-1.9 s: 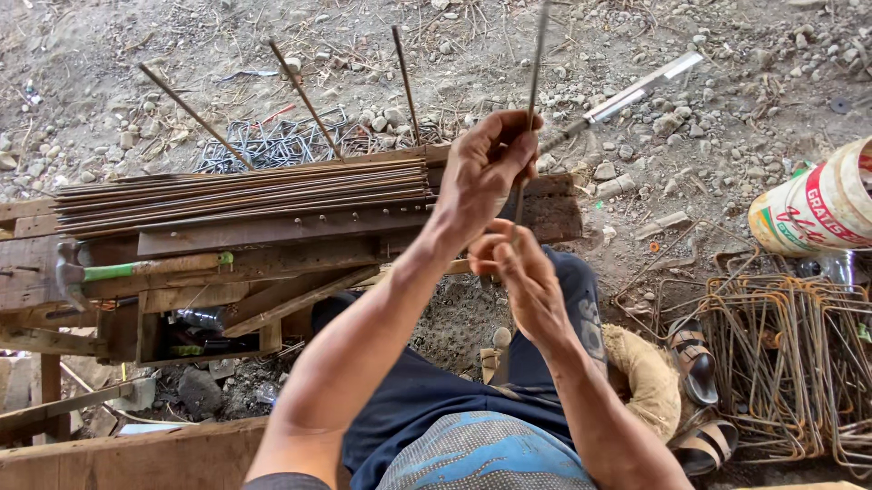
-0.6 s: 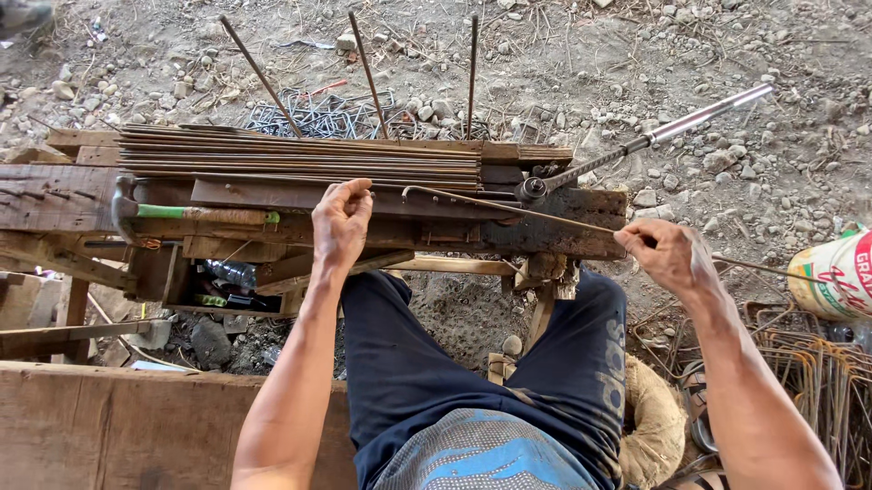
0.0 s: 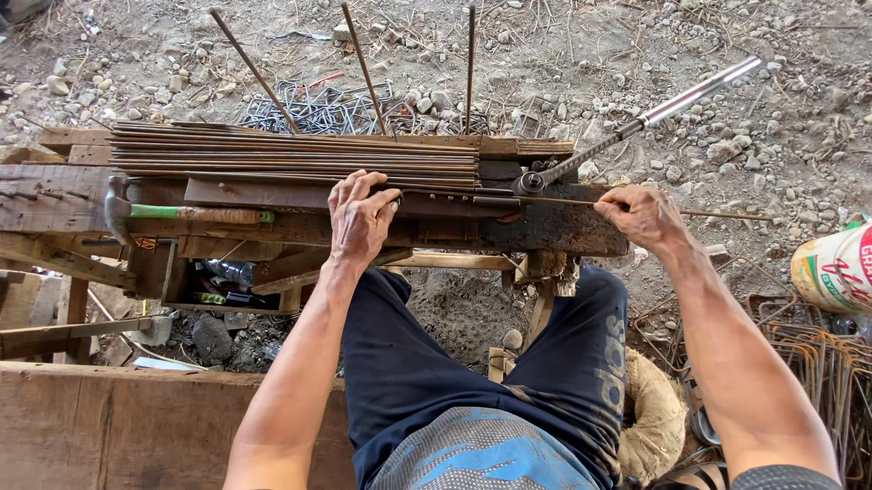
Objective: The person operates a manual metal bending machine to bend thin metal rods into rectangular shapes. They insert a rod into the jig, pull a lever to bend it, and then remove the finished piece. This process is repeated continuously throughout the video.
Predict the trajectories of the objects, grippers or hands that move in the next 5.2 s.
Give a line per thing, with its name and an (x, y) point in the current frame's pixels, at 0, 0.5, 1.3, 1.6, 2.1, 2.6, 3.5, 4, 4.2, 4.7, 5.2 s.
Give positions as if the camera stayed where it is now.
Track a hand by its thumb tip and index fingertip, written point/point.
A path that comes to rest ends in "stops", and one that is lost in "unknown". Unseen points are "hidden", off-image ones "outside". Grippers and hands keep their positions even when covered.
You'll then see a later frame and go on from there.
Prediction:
thin steel rod with hooked end: (572, 203) (572, 202) (575, 203) (574, 201) (573, 202) (582, 204) (557, 201) (561, 204) (561, 206) (559, 208) (551, 241)
bending lever with chrome handle: (640, 122) (640, 122) (640, 122) (640, 122) (639, 123) (647, 130) (655, 136) (655, 138) (657, 141) (657, 142) (699, 201)
left hand: (395, 206)/(398, 194) (396, 208)/(399, 194) (404, 222)/(397, 194) (401, 218)/(398, 195) (400, 216)/(396, 195) (399, 217)/(396, 196) (393, 215)/(392, 193) (395, 217)/(394, 194) (394, 218)/(393, 194) (389, 213)/(393, 195) (389, 229)/(390, 191)
right hand: (597, 204)/(601, 208) (585, 204)/(586, 203) (584, 205)/(585, 201) (586, 205)/(586, 202) (605, 157)/(596, 149) (644, 146)/(629, 141) (643, 149)/(651, 149) (647, 158)/(653, 151) (647, 161)/(652, 145) (644, 163)/(647, 151) (658, 203)/(698, 219)

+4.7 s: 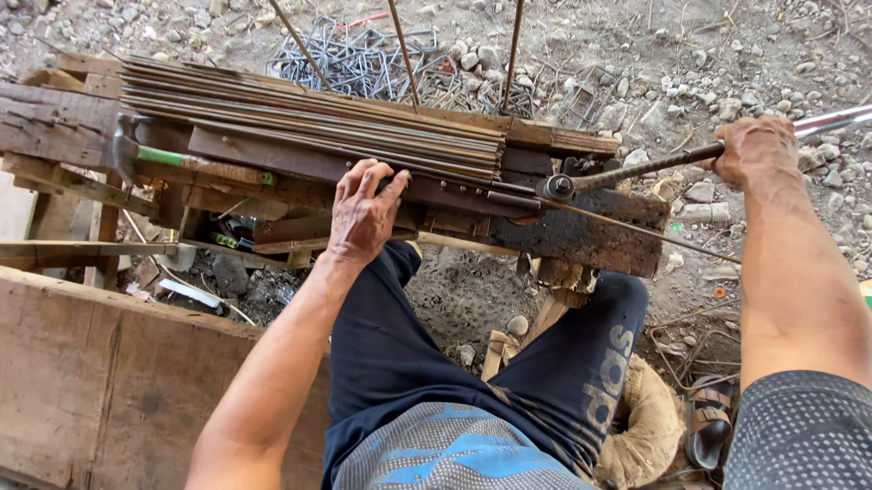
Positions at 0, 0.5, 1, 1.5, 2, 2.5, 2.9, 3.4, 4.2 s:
thin steel rod with hooked end: (589, 215) (573, 247) (545, 289) (523, 302) (523, 290) (532, 281) (528, 326) (541, 373) (480, 146)
bending lever with chrome handle: (728, 147) (761, 231) (752, 291) (736, 342) (730, 377) (732, 343) (742, 334) (749, 319) (723, 244)
left hand: (399, 192)/(406, 172) (399, 206)/(404, 167) (550, 465)/(568, 439) (490, 441)/(492, 441) (485, 451)/(494, 447) (513, 456)/(518, 449) outside (563, 446)/(592, 451) (535, 384)/(523, 399)
right hand: (706, 169)/(714, 154) (711, 220)/(753, 247) (696, 268)/(755, 267) (689, 305)/(738, 293) (687, 330)/(709, 345) (691, 301)/(713, 322) (688, 293)/(717, 306) (693, 283)/(728, 301) (509, 316)/(507, 287)

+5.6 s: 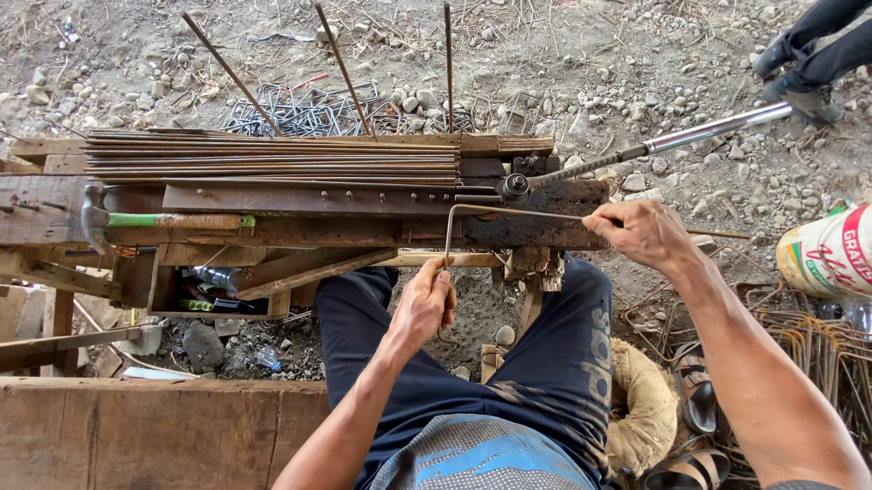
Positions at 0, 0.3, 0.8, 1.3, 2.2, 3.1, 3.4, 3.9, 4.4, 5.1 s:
thin steel rod with hooked end: (515, 211) (508, 199) (502, 194) (498, 193) (498, 195) (499, 201) stops
bending lever with chrome handle: (647, 147) (647, 147) (647, 147) (647, 147) (616, 105) (630, 98) (630, 100) (645, 110) (691, 230) (700, 308)
left hand: (445, 271)/(456, 262) (445, 259)/(442, 231) (438, 252)/(439, 226) (437, 254)/(438, 223) (436, 257)/(436, 226) (439, 266)/(433, 233) (442, 303)/(429, 247) (432, 310)/(431, 246) (441, 301)/(438, 262) (442, 300)/(447, 295)
right hand: (590, 222)/(599, 233) (583, 203)/(589, 218) (571, 193)/(577, 208) (542, 197)/(554, 208) (595, 159)/(588, 155) (620, 155)/(635, 148) (627, 155)/(638, 152) (634, 153)/(641, 153) (640, 228)/(679, 239) (647, 265)/(665, 275)

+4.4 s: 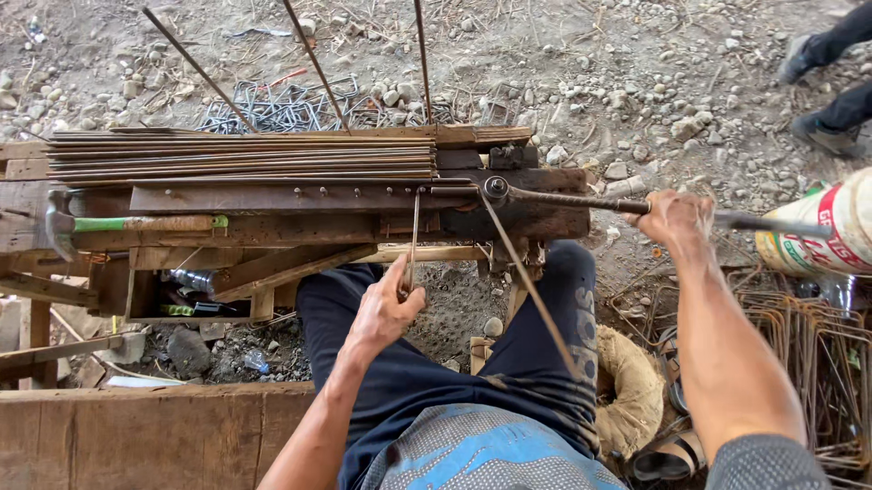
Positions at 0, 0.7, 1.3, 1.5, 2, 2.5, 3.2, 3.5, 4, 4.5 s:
bending lever with chrome handle: (657, 208) (658, 254) (660, 265) (664, 263) (657, 260) (658, 264) (649, 283) (654, 266) (657, 256) (648, 275)
left hand: (420, 291)/(417, 252) (421, 290)/(426, 285) (422, 289)/(425, 287) (418, 286)/(422, 294) (420, 293)/(426, 302) (493, 341)/(508, 335) (476, 348)/(486, 348) (487, 350)/(493, 352) (483, 355)/(488, 356) (473, 355)/(476, 350)
right hand: (618, 211)/(656, 221) (625, 247)/(643, 257) (619, 256)/(637, 264) (616, 250)/(646, 267) (612, 248)/(647, 264) (629, 259)/(643, 263) (627, 273)/(643, 281) (617, 259)/(646, 266) (623, 251)/(644, 252) (619, 270)/(644, 279)

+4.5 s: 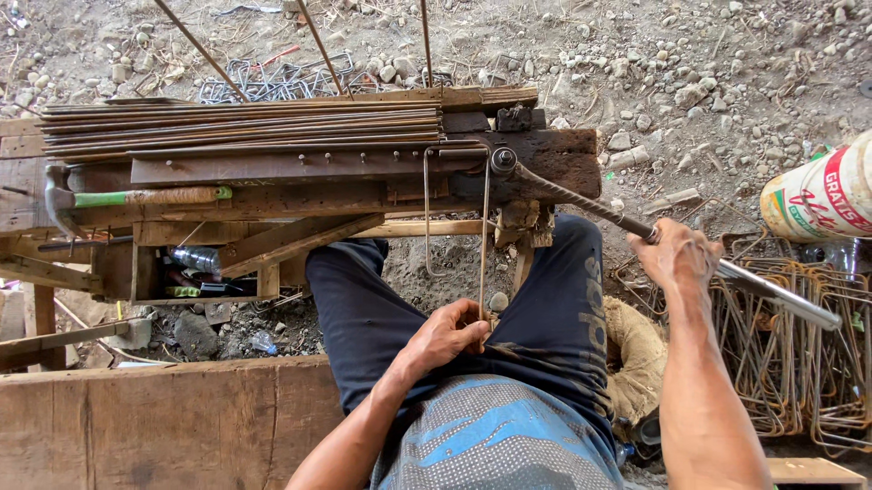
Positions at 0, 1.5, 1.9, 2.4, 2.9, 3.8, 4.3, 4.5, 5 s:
thin steel rod with hooked end: (486, 151) (485, 141) (479, 139) (481, 138) (482, 105) (379, 150) (417, 131) (413, 142) (385, 165)
bending lever with chrome handle: (658, 238) outside stops
left hand: (485, 323)/(487, 319) (432, 47)/(416, 81) (427, 42)/(410, 78) (418, 43)/(422, 79) (407, 78)/(430, 103) (367, 175)/(393, 170) (400, 206)/(415, 178) (417, 225)/(412, 191) (383, 222)/(373, 197)
right hand: (627, 238)/(652, 246) (510, 9)/(521, 33) (506, 8)/(517, 33) outside/(516, 24) outside/(530, 23) (693, 111)/(645, 124) (660, 146)/(630, 147) (648, 157)/(621, 155) (589, 160)/(563, 161)

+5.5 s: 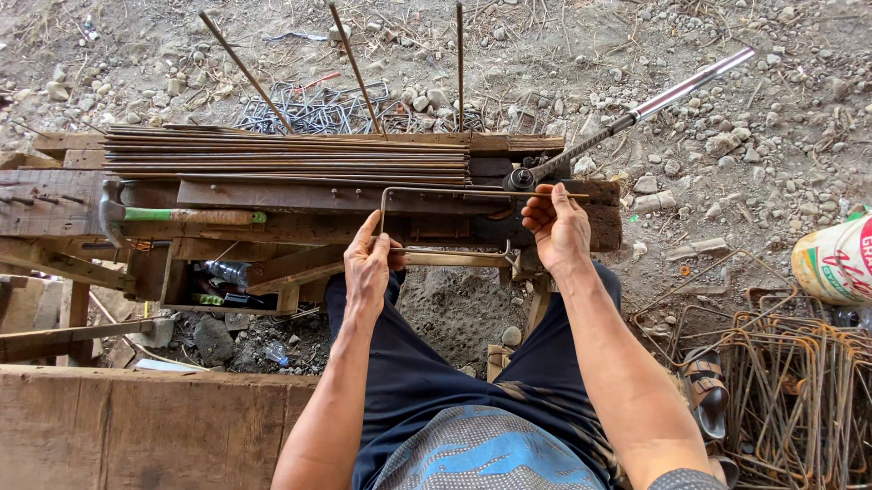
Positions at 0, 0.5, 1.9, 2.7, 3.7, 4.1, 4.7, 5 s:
bending lever with chrome handle: (635, 116) (635, 116) (635, 116) (631, 102) (645, 106) (665, 128) (698, 234) (699, 287)
left hand: (383, 236)/(378, 214) (390, 230)/(388, 208) (387, 228)/(387, 202) (389, 226)/(388, 203) (502, 258)/(486, 256) (505, 251)/(490, 252) stops
right hand: (561, 186)/(541, 188) (557, 185)/(542, 194) (511, 225)/(508, 237) (613, 152)/(596, 135) (633, 151)/(642, 151) (656, 154)/(656, 155) (662, 241)/(673, 250) (648, 272)/(667, 287)

